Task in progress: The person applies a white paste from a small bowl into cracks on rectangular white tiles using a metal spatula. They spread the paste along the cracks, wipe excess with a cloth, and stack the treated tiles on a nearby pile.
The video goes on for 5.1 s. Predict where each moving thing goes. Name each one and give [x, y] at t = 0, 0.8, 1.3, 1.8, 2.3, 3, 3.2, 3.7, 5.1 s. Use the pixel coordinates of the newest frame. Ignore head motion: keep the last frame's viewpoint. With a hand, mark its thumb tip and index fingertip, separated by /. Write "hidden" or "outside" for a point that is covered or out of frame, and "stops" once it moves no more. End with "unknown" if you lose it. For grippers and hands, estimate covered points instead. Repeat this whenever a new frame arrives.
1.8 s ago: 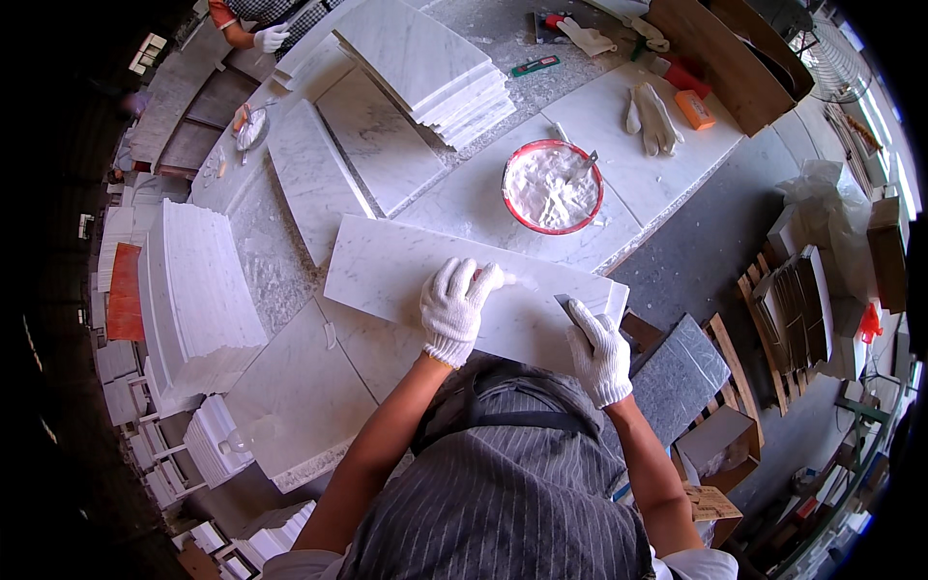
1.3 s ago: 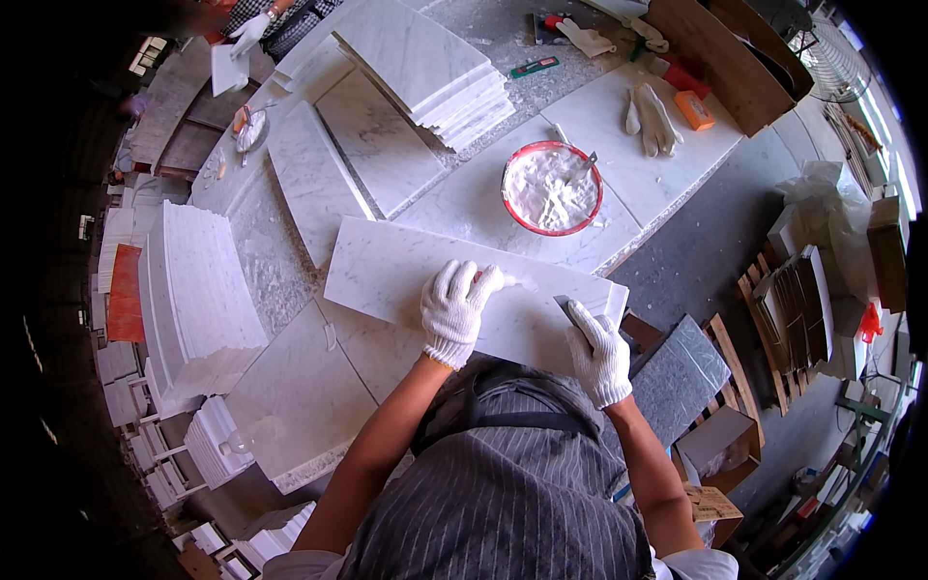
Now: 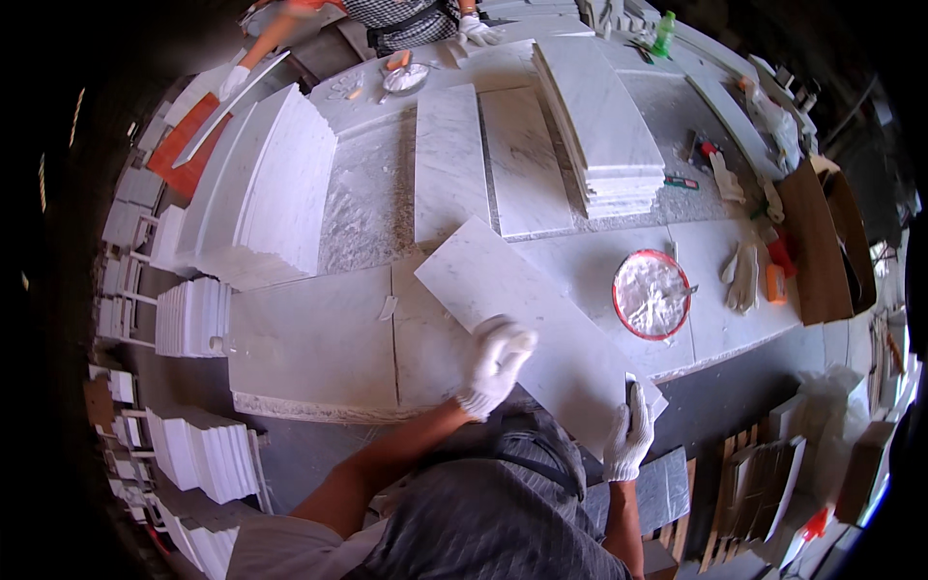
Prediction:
rectangular white marble tile: [534, 326] [530, 326] [526, 326] [525, 327] [524, 328] [522, 329] [523, 328] [534, 331] [559, 342]
small white glue bottle: [522, 341] [400, 336] [406, 340] [400, 340] [399, 339] [400, 342] [398, 339] [518, 305] [601, 265]
left hand: [522, 345]/[514, 330] [407, 341]/[390, 328] [409, 352]/[387, 334] [402, 348]/[393, 342] [409, 348]/[384, 337] [410, 344]/[386, 334] [406, 343]/[395, 338] [531, 315]/[521, 299] [595, 280]/[587, 248]
right hand: [624, 409]/[635, 385] [630, 392]/[646, 370] [635, 394]/[650, 370] [627, 395]/[642, 372] [622, 394]/[637, 370] [622, 394]/[636, 370] [621, 395]/[634, 371] [617, 395]/[632, 371] [612, 404]/[628, 381]

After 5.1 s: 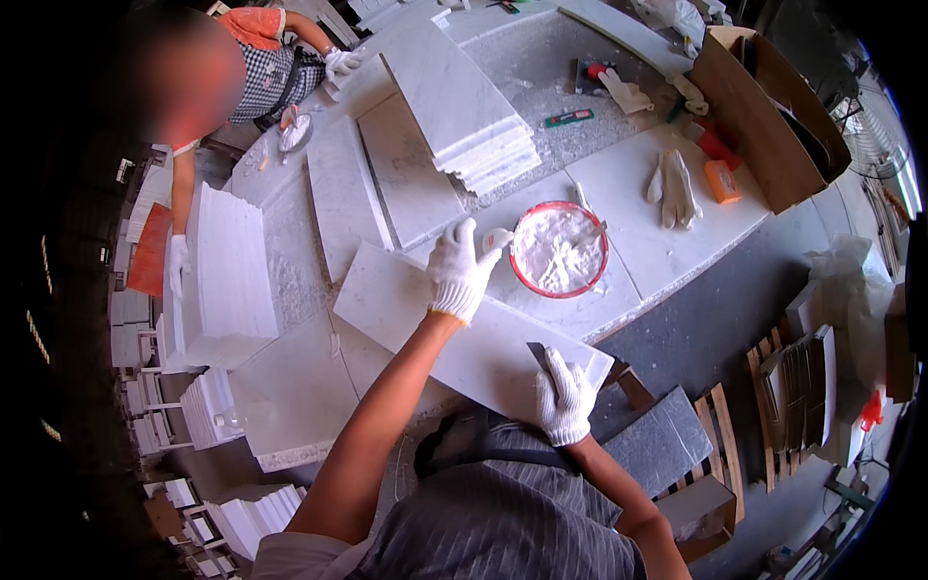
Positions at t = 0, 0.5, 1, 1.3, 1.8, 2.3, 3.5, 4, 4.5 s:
flat metal spatula blade: [539, 357] [617, 372] [608, 389] [620, 372] [602, 359] [527, 320] [511, 323] [510, 328] [549, 380]
left hand: [495, 256]/[471, 230] [522, 324]/[499, 276] [479, 315]/[460, 271] [493, 340]/[481, 289] [557, 505]/[584, 474] [466, 364]/[460, 339] [459, 363]/[459, 342] [460, 362]/[458, 341] [459, 346]/[456, 325]
right hand: [543, 378]/[549, 350] [620, 393]/[633, 360] [617, 404]/[616, 400] [615, 401]/[619, 379] [598, 395]/[610, 366] [547, 346]/[544, 323] [542, 353]/[527, 327] [545, 347]/[529, 324] [574, 396]/[567, 372]

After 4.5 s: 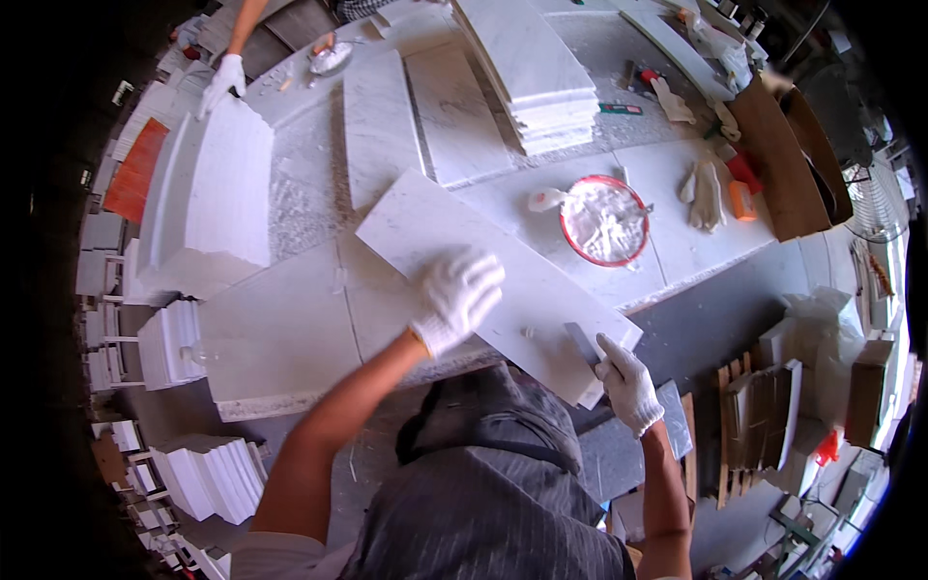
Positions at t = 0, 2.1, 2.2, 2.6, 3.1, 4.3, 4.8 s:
flat metal spatula blade: [583, 344] [657, 303] [663, 314] [673, 344] [665, 339] [547, 291] [643, 304]
left hand: [497, 296]/[499, 273] [539, 347]/[583, 341] [565, 393]/[579, 340] [424, 289]/[405, 253] [564, 331]/[565, 291] [530, 372]/[533, 338] [582, 432]/[596, 403]
right hand: [606, 363]/[602, 338] [649, 320]/[639, 315] [655, 330]/[644, 323] [660, 361]/[649, 356] [652, 357]/[642, 352] [574, 314]/[563, 290] [645, 334]/[651, 315]

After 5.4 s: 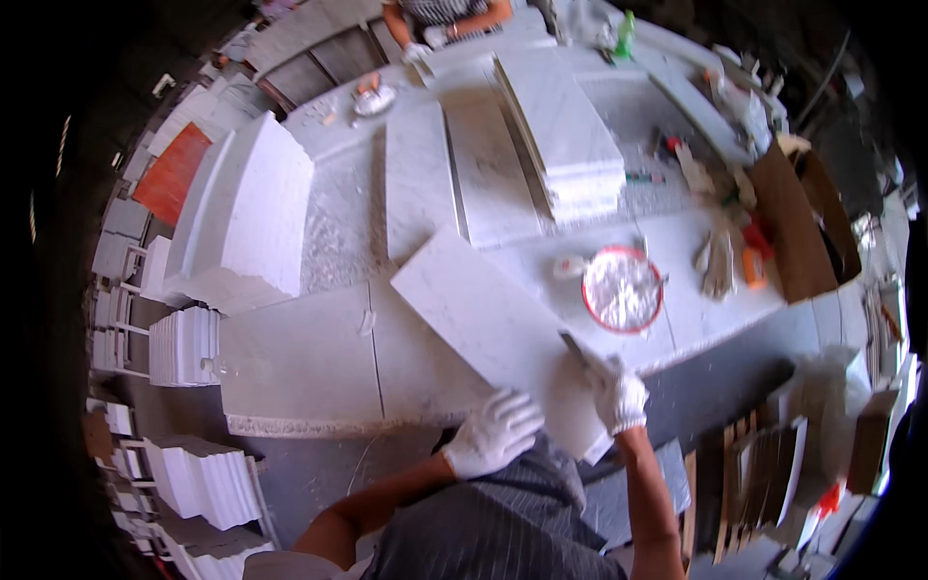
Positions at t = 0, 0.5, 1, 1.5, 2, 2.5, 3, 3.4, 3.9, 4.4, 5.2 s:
rectangular white marble tile: [503, 333] [501, 334] [512, 340] [506, 340] [511, 340] [516, 335] [466, 299] hidden hidden hidden [505, 337]
flat metal spatula blade: [576, 349] [552, 373] [641, 317] stops
left hand: [534, 442]/[539, 420] [533, 435]/[542, 416] [531, 434]/[538, 417] [524, 417]/[529, 401] [605, 510]/[618, 508] [528, 437]/[528, 449] [507, 406]/[513, 395] [465, 407]/[468, 397] [454, 409]/[456, 403] [481, 400]/[483, 399] [544, 413]/[541, 425]
right hand: [595, 376]/[591, 358] [580, 388]/[569, 372] [661, 328]/[659, 319] [678, 331]/[683, 317] [669, 392]/[673, 378] [513, 424]/[500, 405] [512, 368]/[498, 353] [399, 423]/[379, 416] [386, 443]/[366, 440] [414, 408]/[393, 403] [587, 379]/[591, 357]

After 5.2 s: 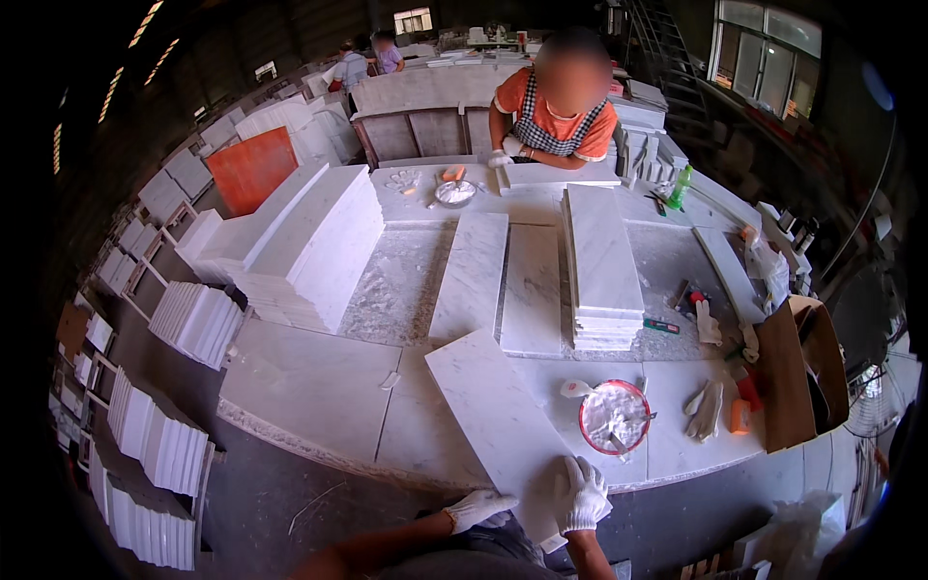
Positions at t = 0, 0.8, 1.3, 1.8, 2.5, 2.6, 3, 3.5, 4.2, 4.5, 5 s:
rectangular white marble tile: [500, 431] [503, 434] [505, 435] [500, 436] [472, 396] [463, 386] [424, 363] [386, 311] [304, 231] [303, 214] [303, 218]
left hand: [516, 498]/[510, 509] [510, 490]/[510, 484] [509, 487]/[510, 481] [507, 484]/[504, 479] [459, 460]/[458, 456] [445, 450]/[444, 444] [367, 403]/[382, 402] [333, 380]/[348, 375] [264, 287]/[268, 280] [266, 257]/[269, 256] [266, 254]/[270, 251]
right hand: [561, 478]/[569, 461] [566, 471]/[567, 460] [570, 469]/[569, 459] [557, 475]/[565, 455] [525, 438]/[517, 427] [514, 424]/[498, 418] [435, 365]/[432, 357] [377, 297]/[380, 294] [457, 385]/[461, 370] [487, 440]/[494, 425] [490, 440]/[498, 426]

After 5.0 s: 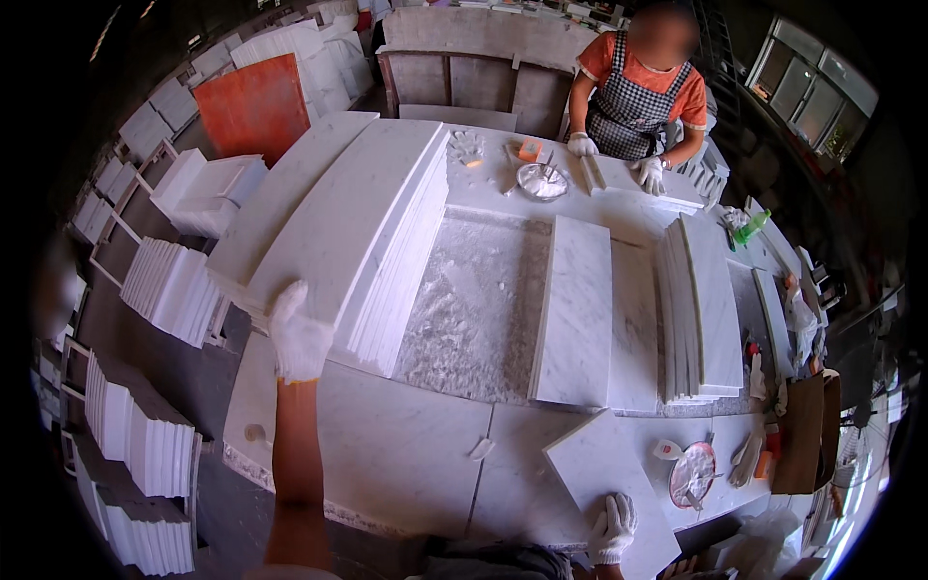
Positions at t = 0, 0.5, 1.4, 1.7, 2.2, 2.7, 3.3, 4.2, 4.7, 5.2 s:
small flat white scrap: [481, 449] [481, 449] [481, 449] [481, 449] [481, 449] [482, 448] [436, 381] [356, 238] [486, 442] hidden
left hand: [295, 288]/[301, 278] [300, 291]/[299, 283] [271, 315]/[262, 335] [335, 339]/[309, 313] [415, 322]/[405, 293] [474, 458]/[470, 449] [423, 394]/[423, 387] [340, 241]/[344, 238] [482, 452]/[478, 447] [397, 319]/[389, 308]

